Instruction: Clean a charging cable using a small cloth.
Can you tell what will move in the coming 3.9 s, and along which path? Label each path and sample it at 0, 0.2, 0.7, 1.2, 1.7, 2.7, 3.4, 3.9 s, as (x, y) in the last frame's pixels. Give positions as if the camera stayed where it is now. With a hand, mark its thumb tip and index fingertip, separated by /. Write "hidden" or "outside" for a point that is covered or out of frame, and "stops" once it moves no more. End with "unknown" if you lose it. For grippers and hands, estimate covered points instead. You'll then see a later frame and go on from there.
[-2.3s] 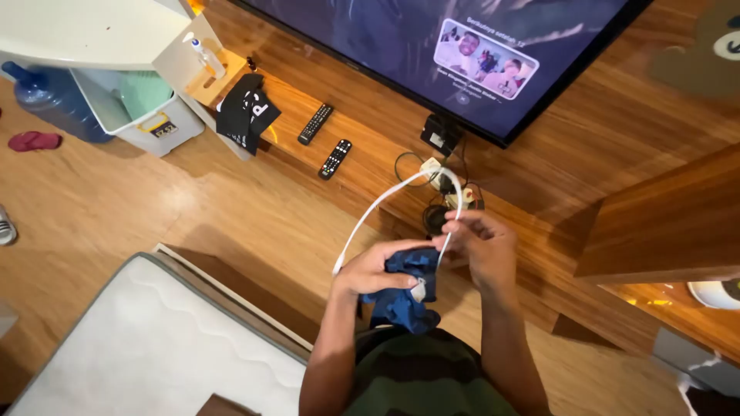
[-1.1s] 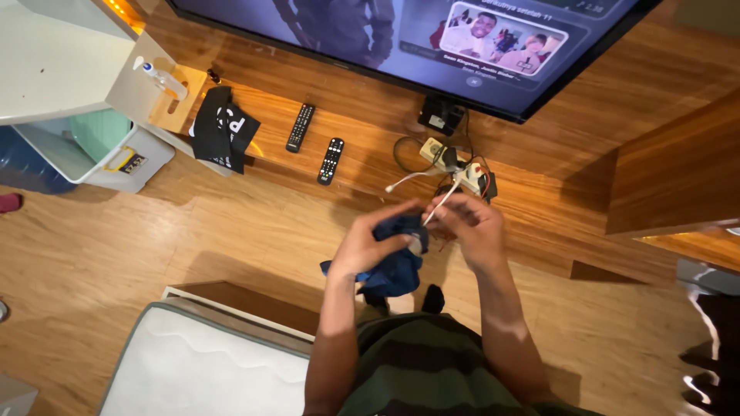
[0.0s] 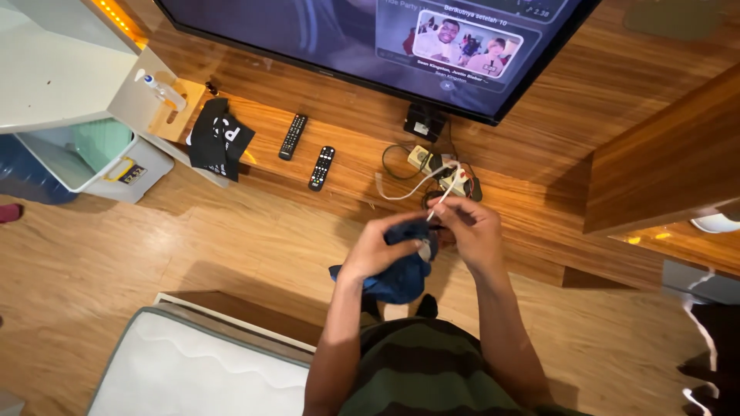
blue patterned cloth: (401, 268) (404, 278) (408, 253) (394, 237) (362, 216) (353, 201) (369, 199) (400, 219)
white charging cable: (451, 173) (462, 173) (398, 162) (364, 189) (344, 185) (339, 181) (366, 167) hidden
black remote with white buttons: (321, 169) (321, 169) (321, 169) (321, 169) (321, 169) (316, 159) (342, 168) (382, 197)
left hand: (420, 246)/(426, 217) (426, 246)/(429, 232) (411, 223)/(413, 211) (389, 219)/(378, 198) (343, 202)/(344, 195) (323, 178)/(309, 170) (334, 175)/(340, 171) (379, 201)/(385, 195)
right hand: (439, 207)/(432, 203) (447, 206)/(442, 200) (419, 254)/(414, 213) (406, 215)/(402, 205) (380, 201)/(376, 194) (374, 182)/(370, 183) (394, 175)/(386, 179) (416, 194)/(410, 191)

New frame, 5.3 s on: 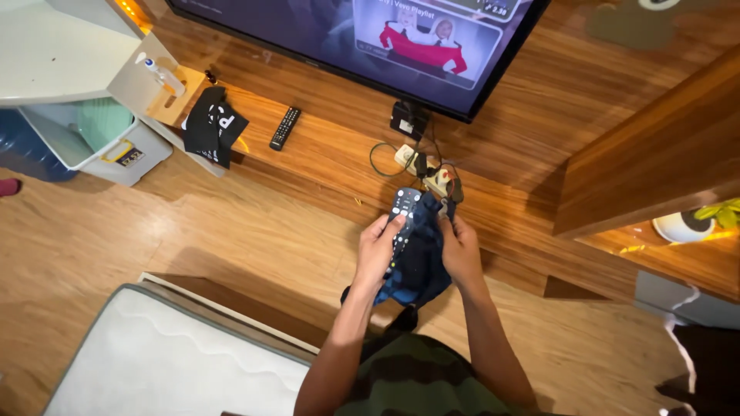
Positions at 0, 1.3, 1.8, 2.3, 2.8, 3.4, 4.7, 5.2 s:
blue patterned cloth: (421, 254) (402, 238) (398, 239) (407, 238) (402, 235) (402, 239) (361, 219) (362, 213)
white charging cable: hidden hidden hidden hidden hidden (372, 207) (356, 190) (361, 190)
black remote with white buttons: (400, 223) (378, 197) (373, 195) (374, 190) (376, 195) (373, 206) (319, 172) (316, 154)
left hand: (401, 217)/(405, 231) (382, 200)/(393, 202) (377, 199)/(386, 202) (380, 195)/(389, 201) (381, 203)/(387, 201) (379, 219)/(384, 211) (335, 197)/(322, 186) (331, 179)/(322, 167)
right hand: (441, 217)/(431, 220) (424, 201)/(413, 200) (419, 202)/(409, 201) (429, 196)/(421, 194) (430, 189)/(417, 186) (431, 198)/(419, 196) (386, 195)/(379, 195) (388, 192)/(380, 193)

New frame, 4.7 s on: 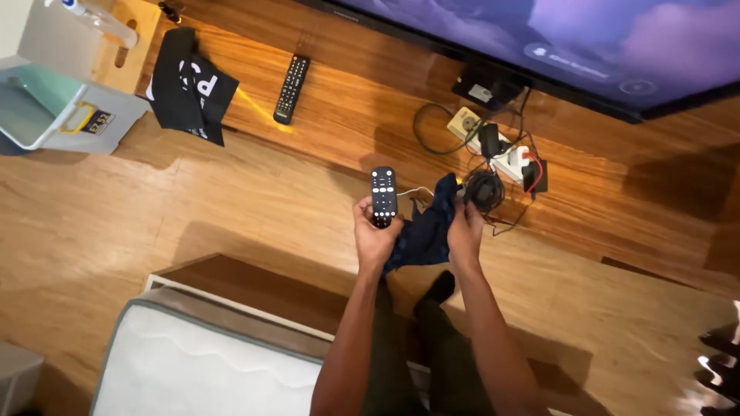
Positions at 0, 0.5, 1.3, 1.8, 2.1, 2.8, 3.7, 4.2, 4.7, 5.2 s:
blue patterned cloth: (428, 229) (421, 213) (423, 207) (439, 210) (441, 223) (474, 245) (504, 260) (499, 279) (467, 284) (450, 249)
white charging cable: (416, 191) (417, 181) (423, 180) (428, 186) (419, 189) (519, 218) (549, 278) (575, 295) (554, 298) (562, 276)
black remote with white buttons: (384, 196) (372, 164) (385, 149) (371, 153) stops
left hand: (399, 214)/(377, 197) (385, 184)/(371, 167) (391, 169)/(374, 151) (427, 198)/(418, 176) (451, 260)/(422, 202) (489, 282)/(475, 246) (523, 303)/(519, 284) (509, 295)/(488, 279) (472, 287)/(448, 275) (449, 258)/(431, 237)
right hand: (459, 198)/(447, 195) (453, 184)/(442, 184) (456, 180)/(450, 178) (463, 188)/(456, 184) (464, 210)/(451, 204) (492, 254)/(507, 224) (542, 300)/(565, 267) (585, 302)/(610, 276) (577, 295)/(569, 287) (601, 296)/(618, 287)

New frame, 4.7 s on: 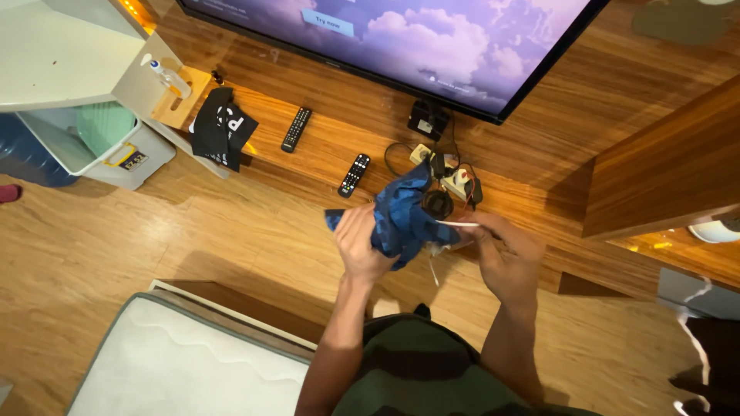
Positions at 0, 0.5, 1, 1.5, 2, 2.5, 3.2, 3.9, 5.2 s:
blue patterned cloth: (401, 217) (397, 209) (415, 221) (414, 222) (419, 230) (422, 227) (410, 225) (418, 221) (466, 227)
white charging cable: (458, 224) (467, 216) (462, 216) (448, 221) (460, 253) (472, 288) (456, 218) (461, 223) (502, 231)
left hand: (407, 224)/(387, 205) (398, 219)/(382, 196) (413, 227)/(399, 204) (408, 223)/(392, 202) (417, 230)/(398, 204) (421, 228)/(402, 206) (400, 219)/(389, 198) (418, 227)/(399, 200) (464, 226)/(462, 195)
right hand: (473, 223)/(466, 216) (487, 221)/(494, 210) (467, 219)/(465, 205) (458, 222)/(457, 213) (458, 224)/(454, 215) (458, 228)/(453, 217) (466, 223)/(467, 214) (471, 228)/(473, 219) (508, 233)/(509, 228)

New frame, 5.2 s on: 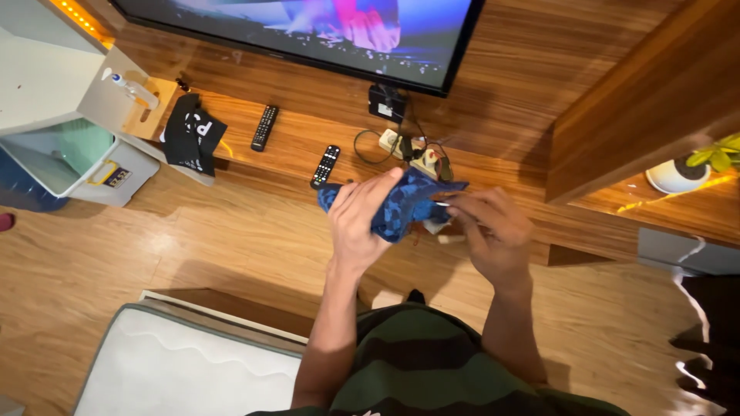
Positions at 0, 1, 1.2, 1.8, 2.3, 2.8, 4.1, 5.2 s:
blue patterned cloth: (405, 205) (427, 228) (430, 231) (428, 224) (423, 221) (435, 225) (436, 229) (426, 217)
white charging cable: (443, 205) (462, 212) (460, 212) (459, 209) (470, 201) (477, 208) (474, 202) (476, 194)
left hand: (404, 204)/(395, 172) (434, 221)/(430, 198) (440, 225)/(435, 202) (431, 211)/(430, 192) (427, 204)/(435, 175) (430, 207)/(453, 180) (432, 209)/(446, 181) (430, 202)/(437, 168)
right hand: (452, 207)/(451, 201) (467, 214)/(464, 202) (468, 215)/(461, 200) (468, 216)/(465, 197) (498, 202)/(491, 185) (502, 205)/(490, 185) (497, 208)/(486, 184) (513, 208)/(505, 180)

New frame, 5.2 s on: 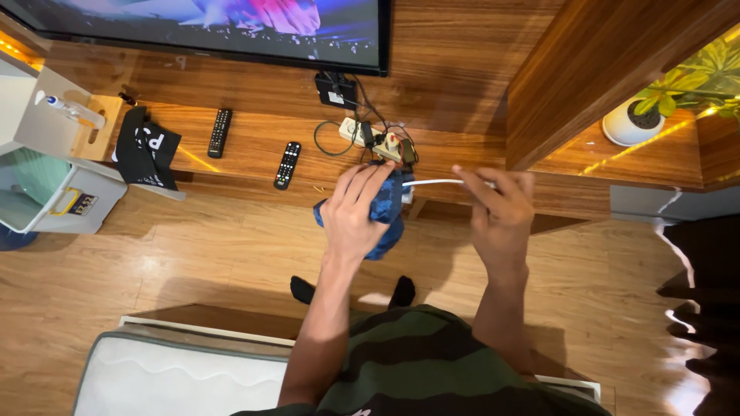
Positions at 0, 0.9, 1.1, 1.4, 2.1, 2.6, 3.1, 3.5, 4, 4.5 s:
blue patterned cloth: (387, 210) (398, 214) (396, 218) (399, 225) (396, 248) (370, 225) (315, 222) (310, 202) (311, 181) (314, 181)
white charging cable: (434, 181) (427, 184) (415, 187) (408, 193) (373, 199) (386, 201) (372, 165) (339, 169) (322, 155) (333, 158)
left hand: (391, 195)/(390, 160) (402, 200)/(402, 165) (400, 204)/(401, 169) (398, 208)/(401, 173) (395, 203)/(386, 176) (361, 193)/(333, 162) (313, 194)/(295, 179) (311, 187)/(292, 167) (293, 177)/(301, 166) (286, 169)/(284, 161)
right hand: (473, 191)/(459, 165) (434, 202)/(431, 187) (416, 210)/(411, 194) (419, 227)/(405, 216) (426, 242)/(399, 232) (408, 211)/(404, 209) (375, 188)/(370, 189) (337, 195)/(338, 182) (309, 174)/(314, 171) (320, 169)/(326, 167)

